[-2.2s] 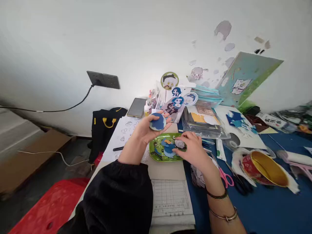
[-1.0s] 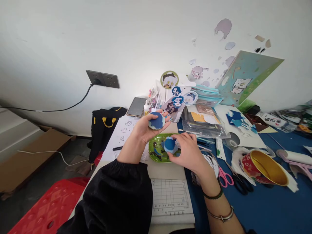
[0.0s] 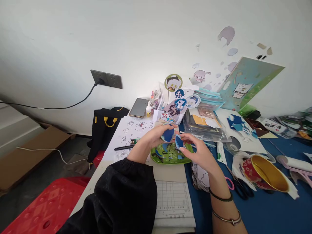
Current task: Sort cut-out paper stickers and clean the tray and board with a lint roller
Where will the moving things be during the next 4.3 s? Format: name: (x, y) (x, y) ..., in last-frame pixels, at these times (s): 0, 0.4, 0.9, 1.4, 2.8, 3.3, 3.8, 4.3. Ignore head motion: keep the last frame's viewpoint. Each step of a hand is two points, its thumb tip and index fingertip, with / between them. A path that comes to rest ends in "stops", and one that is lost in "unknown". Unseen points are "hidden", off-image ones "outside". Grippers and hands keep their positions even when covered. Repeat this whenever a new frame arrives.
stack of round blue paper cut-outs: (168, 135) (164, 134) (169, 137) (172, 137) (164, 132) (166, 132) (175, 133) (181, 136)
bright blue paper circle: (179, 142) (181, 142) (178, 137) (180, 140) (175, 135) (186, 135) (187, 132) (188, 132)
left hand: (176, 127)/(178, 127) (173, 126)/(173, 127) (180, 131)/(180, 131) (184, 137)/(183, 133) (176, 133)/(174, 129) (175, 121)/(175, 125) (173, 120)/(180, 123) (183, 126)/(183, 123)
right hand: (180, 148)/(178, 137) (182, 148)/(180, 138) (176, 142)/(182, 130) (182, 138)/(184, 139) (181, 140)/(179, 141) (187, 136)/(188, 132) (188, 133)/(189, 132) (188, 133)/(189, 135)

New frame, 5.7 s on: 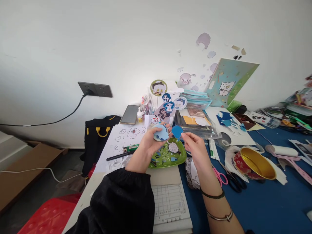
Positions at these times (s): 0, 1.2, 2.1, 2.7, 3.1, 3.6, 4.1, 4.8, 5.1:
stack of round blue paper cut-outs: (160, 133) (153, 129) (168, 138) (170, 140) (169, 138) (154, 130) (147, 141) (148, 158) (139, 154)
bright blue paper circle: (177, 132) (163, 125) (177, 129) (186, 132) (170, 139) (155, 129) (149, 141) hidden hidden
white outlined paper cut-out: (173, 148) (173, 145) (170, 134) (171, 136) hidden hidden hidden hidden hidden
small curved white paper piece: hidden hidden hidden hidden hidden (174, 149) (172, 144) (150, 159) (140, 154)
left hand: (163, 130)/(165, 122) (155, 124)/(158, 119) (169, 128)/(175, 128) (172, 132)/(174, 129) (173, 132)/(174, 127) (156, 125)/(157, 118) (150, 137)/(151, 133) (152, 153)/(154, 149) (141, 150)/(143, 146)
right hand: (180, 133)/(180, 137) (175, 147)/(173, 146) (171, 139)/(168, 139) (189, 131)/(188, 135) (181, 133)/(183, 133) (169, 151)/(170, 145) (171, 148)/(172, 141) (164, 153)/(161, 142) (166, 148)/(161, 146)

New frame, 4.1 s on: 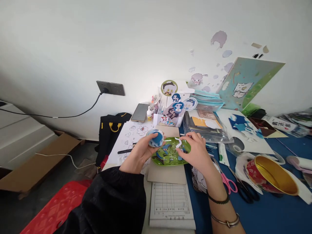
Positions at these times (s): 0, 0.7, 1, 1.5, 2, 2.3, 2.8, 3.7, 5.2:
stack of round blue paper cut-outs: (156, 138) (156, 154) (147, 150) (147, 152) (147, 152) (151, 155) (154, 154) (147, 150) (193, 149)
small curved white paper piece: (179, 144) (157, 156) (148, 150) (149, 152) (149, 152) (153, 155) hidden hidden hidden
left hand: (158, 135)/(159, 132) (160, 151)/(162, 146) (149, 146)/(151, 143) (151, 147)/(153, 144) (151, 148)/(153, 145) (155, 150)/(157, 147) (153, 147)/(159, 145) (148, 147)/(149, 145) (192, 148)/(184, 142)
right hand: (178, 147)/(179, 141) (171, 152)/(169, 141) (173, 147)/(168, 145) (171, 150)/(169, 150) (175, 152)/(173, 155) (178, 149)/(173, 150) (163, 156)/(154, 153) (171, 150)/(168, 150) (193, 142)/(194, 143)

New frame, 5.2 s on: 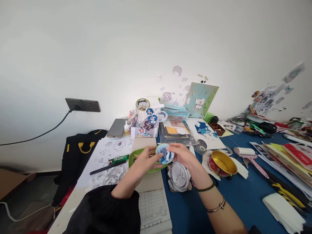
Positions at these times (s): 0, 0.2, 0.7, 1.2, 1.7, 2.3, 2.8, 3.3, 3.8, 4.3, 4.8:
stack of round blue paper cut-outs: (165, 153) (176, 134) (171, 130) (169, 129) stops
left hand: (163, 152)/(158, 150) (154, 149)/(150, 146) (138, 145)/(134, 144) (139, 146)/(136, 145) (138, 146)/(135, 145) (133, 156)/(134, 156) (131, 158)/(134, 157) (135, 157)/(138, 155) stops
right hand: (165, 147)/(166, 149) (176, 129)/(175, 131) (172, 126)/(173, 127) (173, 131)/(170, 128) (171, 132)/(168, 128) (165, 160)/(162, 161) (160, 157)/(157, 160) (167, 149)/(165, 149) (174, 127)/(173, 128) (175, 129)/(173, 129) (162, 155)/(162, 157)

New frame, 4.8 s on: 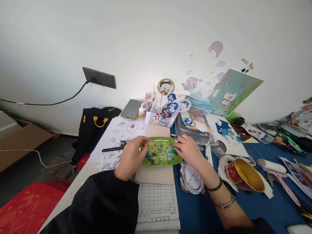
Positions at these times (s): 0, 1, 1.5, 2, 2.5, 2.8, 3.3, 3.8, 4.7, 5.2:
tiny white and blue sticker: hidden hidden hidden hidden hidden hidden hidden (174, 140) (146, 161) (147, 160)
left hand: (146, 144)/(150, 143) (147, 143)/(149, 143) (146, 144)/(149, 143) (145, 144)/(149, 143) (146, 144)/(149, 142) (147, 144)/(149, 143) (146, 144)/(149, 143) (147, 136)/(155, 138) (143, 144)/(152, 140) (144, 145)/(154, 141)
right hand: (176, 147)/(175, 149) (193, 123)/(191, 124) (183, 147)/(179, 148) (178, 154)/(177, 156) (178, 144)/(174, 143) (196, 125)/(194, 125) (193, 122)/(192, 123) (179, 142)/(174, 144) (174, 142)/(172, 145) (172, 147)/(168, 147)

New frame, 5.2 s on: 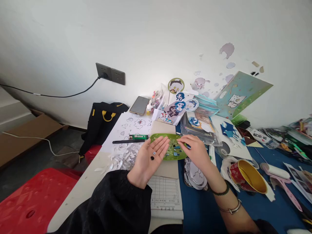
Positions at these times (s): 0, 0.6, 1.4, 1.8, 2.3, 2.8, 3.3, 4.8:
tiny white and blue sticker: (155, 153) (153, 153) (154, 153) (153, 153) (152, 151) (151, 151) (148, 149) hidden
tiny black paper piece: (152, 158) (151, 158) (151, 158) (151, 157) (149, 156) (148, 156) (146, 154) hidden
small light blue paper piece: (175, 154) (175, 154) (175, 154) (175, 154) (175, 154) (175, 154) hidden (173, 145)
left hand: (152, 139)/(161, 136) (152, 139)/(161, 136) (158, 142)/(164, 139) (157, 141)/(163, 138) (157, 140)/(161, 136) (154, 140)/(160, 135) (151, 139)/(156, 133) (171, 146)/(174, 147)
right hand: (178, 143)/(174, 143) (181, 145)/(178, 148) (176, 149)/(174, 151) (182, 142)/(180, 142) (199, 119)/(199, 121) (200, 118)/(200, 121) (176, 155)/(173, 156) (174, 143)/(175, 145)

